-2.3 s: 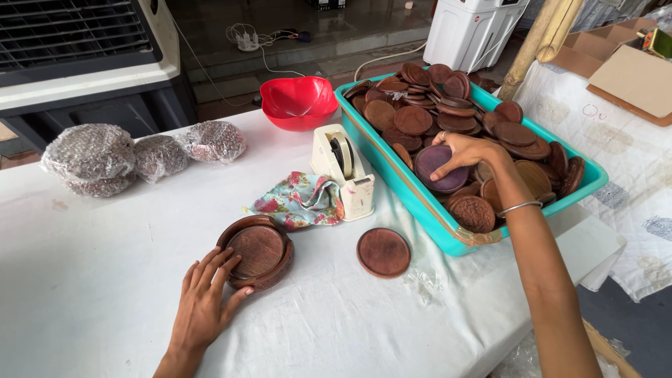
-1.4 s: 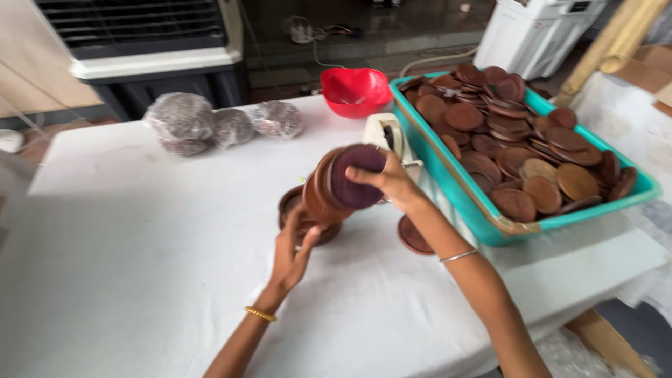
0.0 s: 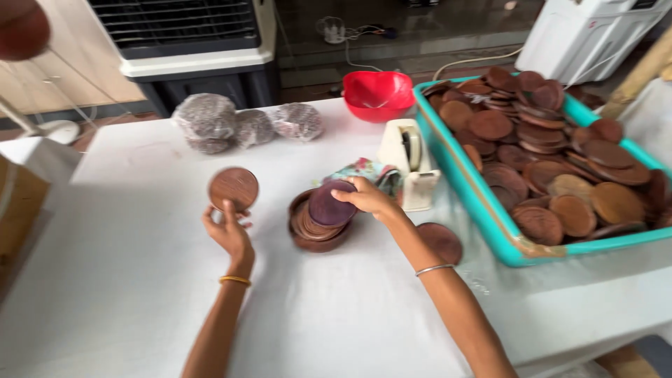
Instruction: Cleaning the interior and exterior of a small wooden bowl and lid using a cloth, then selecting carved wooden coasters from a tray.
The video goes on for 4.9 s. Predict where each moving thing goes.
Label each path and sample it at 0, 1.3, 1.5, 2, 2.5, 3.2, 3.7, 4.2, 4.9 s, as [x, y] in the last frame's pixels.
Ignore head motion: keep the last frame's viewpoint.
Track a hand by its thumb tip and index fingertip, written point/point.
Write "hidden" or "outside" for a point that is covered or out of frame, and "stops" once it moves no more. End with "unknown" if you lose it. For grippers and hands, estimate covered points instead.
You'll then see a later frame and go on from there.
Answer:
purple wooden coaster: [333, 203] [313, 212] [313, 212] [319, 213] [312, 211] [284, 204] [214, 193] [224, 207] [207, 205]
flower-carved wooden coaster: hidden hidden hidden hidden hidden [239, 357] [234, 364] [228, 281] [230, 282]
plain brown wooden coaster: hidden hidden hidden hidden hidden [265, 272] [265, 272] [265, 241] [239, 230]
light brown wooden coaster: [233, 189] [481, 120] [518, 154] stops
left hand: [229, 200]/[219, 201] [267, 195]/[260, 186] [275, 203]/[267, 190] [298, 238]/[288, 202] [297, 240]/[289, 209] [289, 223]/[275, 196] [220, 201]/[209, 199] [217, 217]/[187, 206] [255, 308]/[245, 241]
right hand: [334, 191]/[338, 179] [455, 120]/[448, 120] [409, 130]/[403, 132] [326, 200]/[359, 212] [317, 200]/[342, 205] [290, 196]/[306, 176] outside [281, 285]/[263, 251] [311, 219]/[342, 197]

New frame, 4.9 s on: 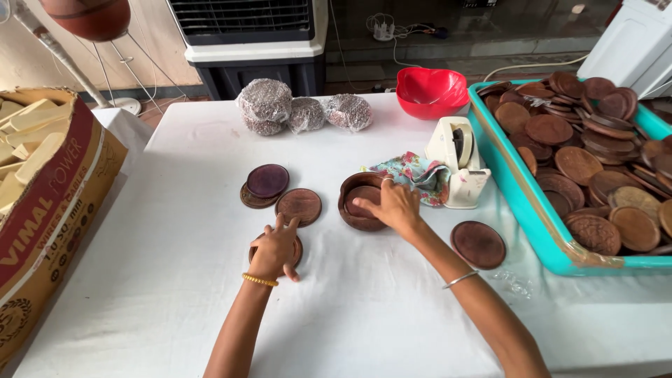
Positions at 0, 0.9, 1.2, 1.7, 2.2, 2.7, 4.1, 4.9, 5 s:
reddish-brown wooden coaster: [364, 202] [377, 202] [378, 205] [337, 222] [331, 221] [370, 242] [334, 228] [320, 224] [320, 225]
floral cloth: [413, 174] [413, 174] [413, 174] [413, 174] [413, 174] [411, 203] [367, 250] [354, 253] [352, 253]
flower-carved wooden coaster: [275, 252] [253, 232] stops
left hand: [294, 280]/[291, 217] [326, 237]/[319, 220] [354, 220]/[350, 202] [340, 219]/[345, 214] [333, 218]/[340, 215] [372, 243]/[380, 239] [348, 243]/[348, 232] [335, 237]/[334, 226] [337, 238]/[334, 224]
right hand: [355, 204]/[387, 187] [385, 184]/[397, 176] [393, 199]/[387, 189] [430, 185]/[434, 171] [418, 188]/[417, 176] [429, 185]/[441, 174] [380, 250]/[409, 184] [355, 260]/[367, 213] [364, 256]/[370, 219]

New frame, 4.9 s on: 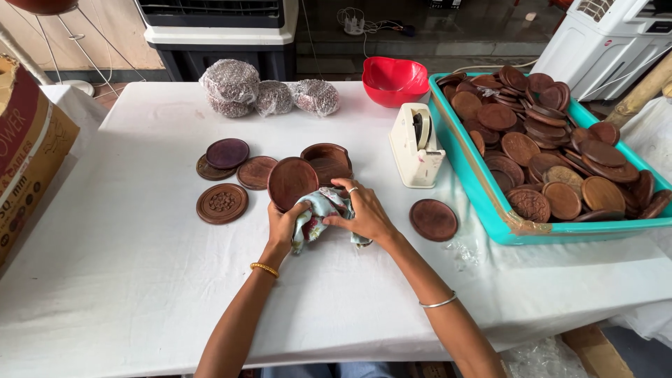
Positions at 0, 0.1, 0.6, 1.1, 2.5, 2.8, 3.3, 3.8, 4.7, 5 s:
reddish-brown wooden coaster: [293, 184] [293, 184] [303, 190] [298, 183] [319, 188] [336, 196] [335, 197] [326, 193] [322, 197] [330, 189]
floral cloth: [323, 212] [322, 213] [336, 206] [313, 192] [320, 152] [339, 125] [327, 139] [329, 140] [332, 153] [344, 143]
left hand: [306, 204]/[305, 194] [308, 203]/[305, 192] [323, 209]/[315, 196] [297, 198]/[314, 191] [318, 186]/[319, 168] [338, 214]/[339, 176] [337, 220]/[338, 208] [339, 211]/[337, 195] [325, 208]/[326, 201] [333, 197]/[337, 171]
right hand: [324, 223]/[336, 180] [333, 222]/[339, 189] [341, 198]/[343, 188] [322, 224]/[310, 191] [321, 206]/[318, 169] [353, 171]/[365, 150] [334, 198]/[322, 183] [328, 205]/[321, 183] [324, 194]/[310, 194] [346, 178]/[348, 157]

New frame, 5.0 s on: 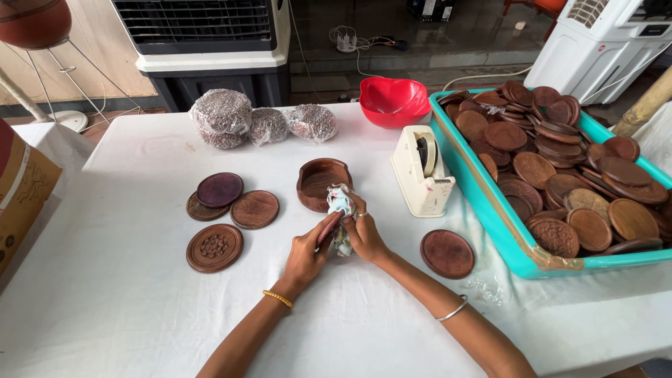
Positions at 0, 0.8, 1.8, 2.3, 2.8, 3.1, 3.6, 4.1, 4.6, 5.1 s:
reddish-brown wooden coaster: [329, 230] [323, 235] [328, 230] [332, 234] [331, 239] [336, 230] [331, 242] [329, 237] [334, 243] [334, 238]
floral cloth: [340, 214] [332, 213] [336, 211] [353, 206] [342, 224] [351, 219] [338, 236] [339, 219] [353, 223] [362, 212]
left hand: [332, 239]/[336, 210] [330, 240]/[328, 226] [323, 246]/[325, 233] [336, 245]/[338, 219] [331, 251]/[329, 250] [341, 247]/[337, 217] [331, 256]/[326, 252] [329, 248]/[327, 243] [331, 255]/[335, 236] [337, 254]/[336, 230]
right hand: [345, 217]/[346, 193] [332, 226]/[333, 204] [333, 228]/[335, 206] [350, 219]/[356, 193] [335, 232]/[325, 230] [355, 211]/[349, 196] [332, 240]/[323, 238] [333, 241]/[324, 222] [350, 232]/[344, 214] [354, 220]/[354, 206]

